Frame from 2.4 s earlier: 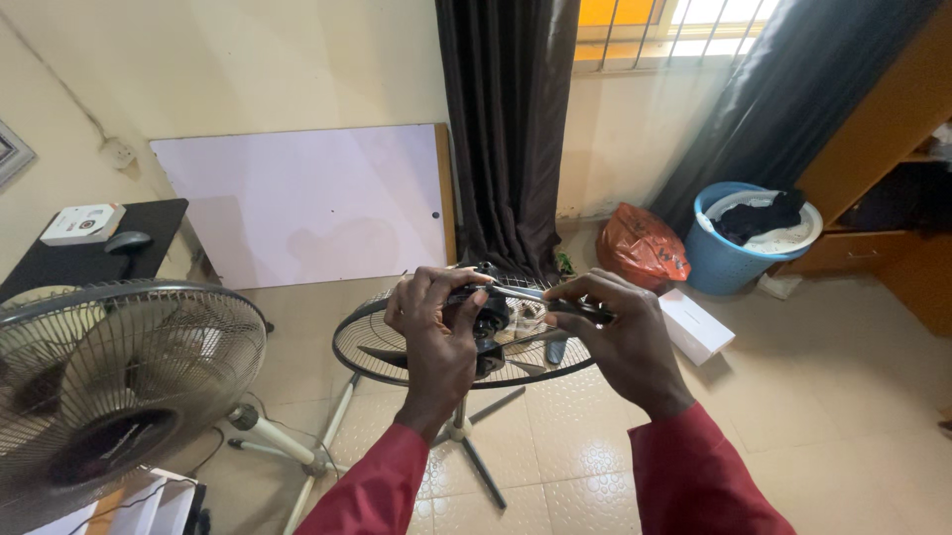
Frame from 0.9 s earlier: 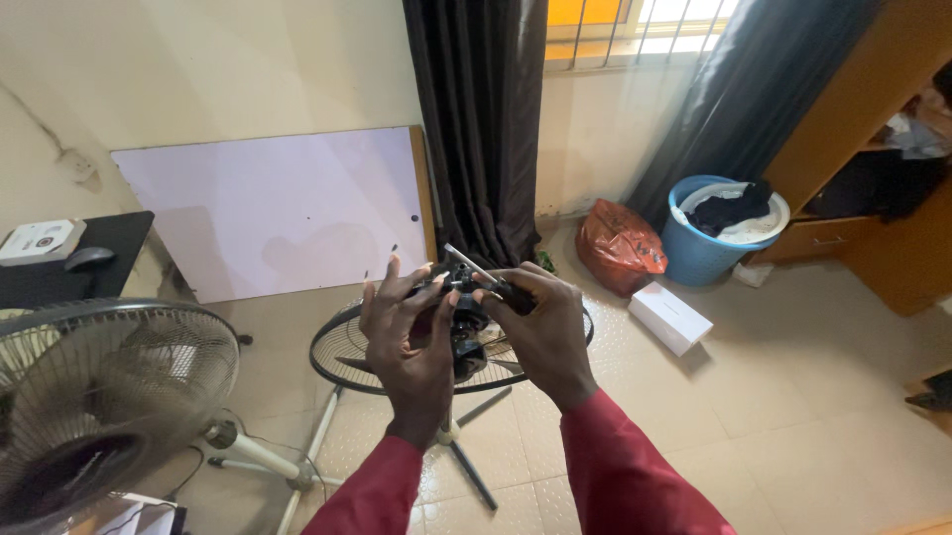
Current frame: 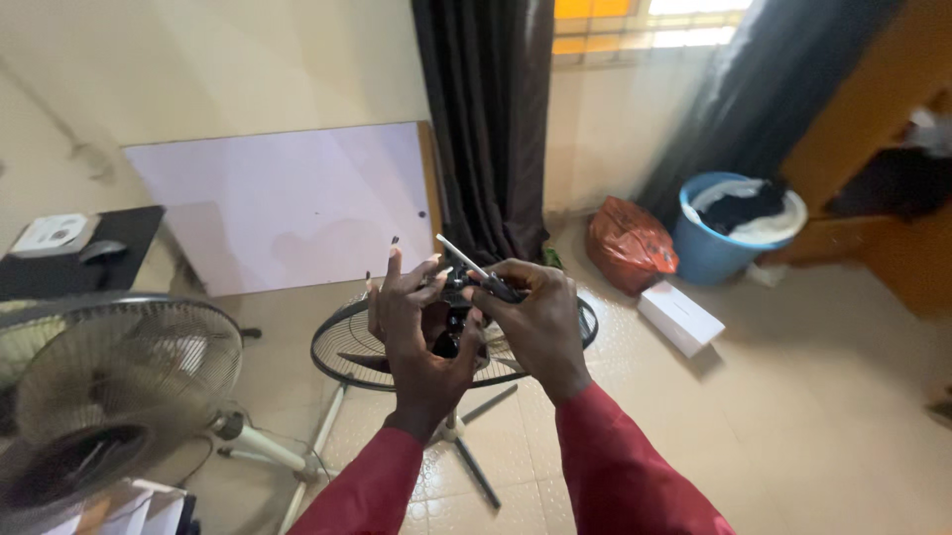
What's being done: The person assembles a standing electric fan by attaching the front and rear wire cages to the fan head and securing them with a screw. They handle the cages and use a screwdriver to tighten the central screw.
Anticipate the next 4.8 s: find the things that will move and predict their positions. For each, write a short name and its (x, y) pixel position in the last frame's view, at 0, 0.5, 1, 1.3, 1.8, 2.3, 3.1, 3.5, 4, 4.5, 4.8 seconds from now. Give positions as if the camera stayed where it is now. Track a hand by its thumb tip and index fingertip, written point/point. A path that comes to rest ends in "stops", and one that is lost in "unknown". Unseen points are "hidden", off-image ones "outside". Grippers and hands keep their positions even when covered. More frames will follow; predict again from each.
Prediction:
black-handled screwdriver: (479, 272) (487, 270) (499, 283) (536, 285) (538, 277) (532, 281) stops
left hand: (477, 315)/(446, 282) (507, 307)/(455, 280) (483, 289)/(446, 283) (481, 288)/(446, 280) (483, 288)/(455, 277) (478, 285)/(456, 272) stops
right hand: (467, 292)/(474, 279) (483, 292)/(484, 282) (508, 305)/(497, 286) (541, 303)/(532, 279) (546, 295)/(537, 265) (542, 300)/(531, 272) (542, 304)/(534, 276) (539, 307)/(533, 281) (545, 298)/(540, 293) (549, 281)/(566, 301) (542, 296)/(543, 284)

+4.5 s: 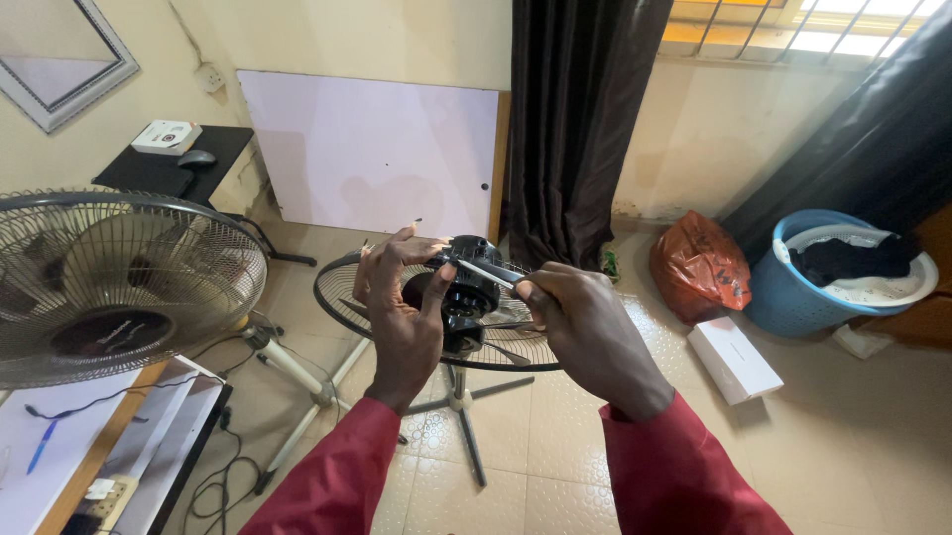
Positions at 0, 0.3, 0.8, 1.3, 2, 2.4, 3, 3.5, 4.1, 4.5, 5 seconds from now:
right hand: (523, 284)/(539, 310) (513, 297)/(521, 286) (517, 292)/(517, 288) (512, 292)/(518, 289) (502, 296)/(513, 301) (510, 293)/(508, 316) (518, 293)/(523, 282) (514, 290)/(518, 271) (513, 283)/(513, 269) (511, 283)/(509, 275) (518, 267)/(509, 298)

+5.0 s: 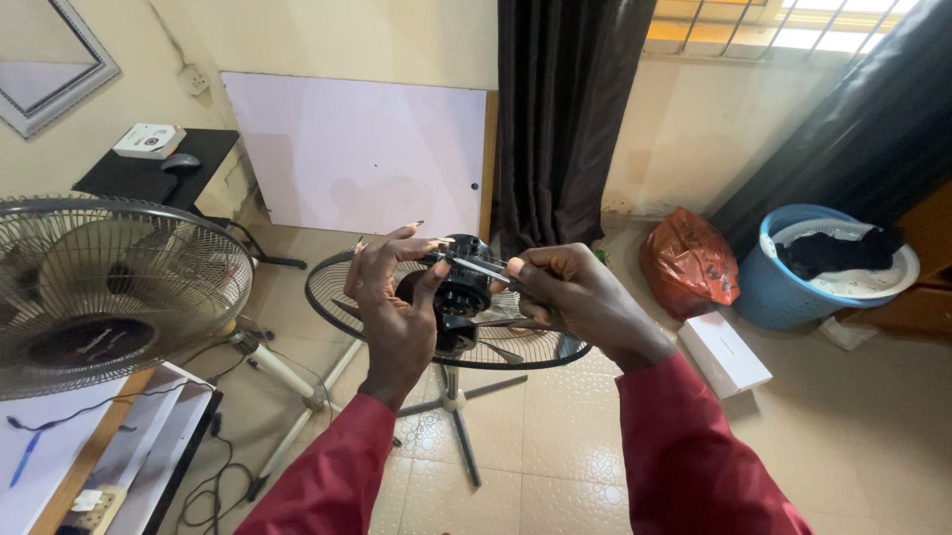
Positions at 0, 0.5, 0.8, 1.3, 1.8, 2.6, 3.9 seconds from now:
left hand: (446, 264)/(432, 252) (447, 264)/(439, 244) (442, 262)/(441, 245) (444, 264)/(441, 247) (446, 271)/(442, 251) (454, 271)/(449, 254) (459, 267)/(454, 250)
right hand: (510, 265)/(502, 296) (514, 295)/(518, 277) (511, 288)/(512, 265) (506, 290)/(503, 260) (506, 289)/(500, 261) (511, 265)/(496, 276) (504, 281)/(504, 284)

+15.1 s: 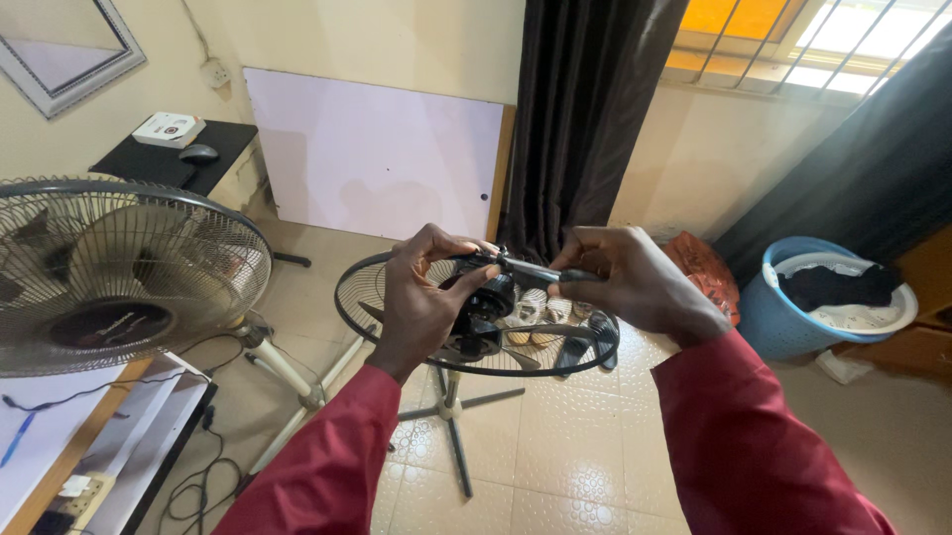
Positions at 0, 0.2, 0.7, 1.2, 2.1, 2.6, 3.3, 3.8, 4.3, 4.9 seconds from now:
right hand: (553, 296)/(555, 280) (553, 289)/(549, 278) (555, 292)/(554, 274) (556, 288)/(561, 267) (564, 279)/(559, 266) (559, 279)/(562, 265) (565, 277)/(569, 269) (562, 272)/(565, 263) stops

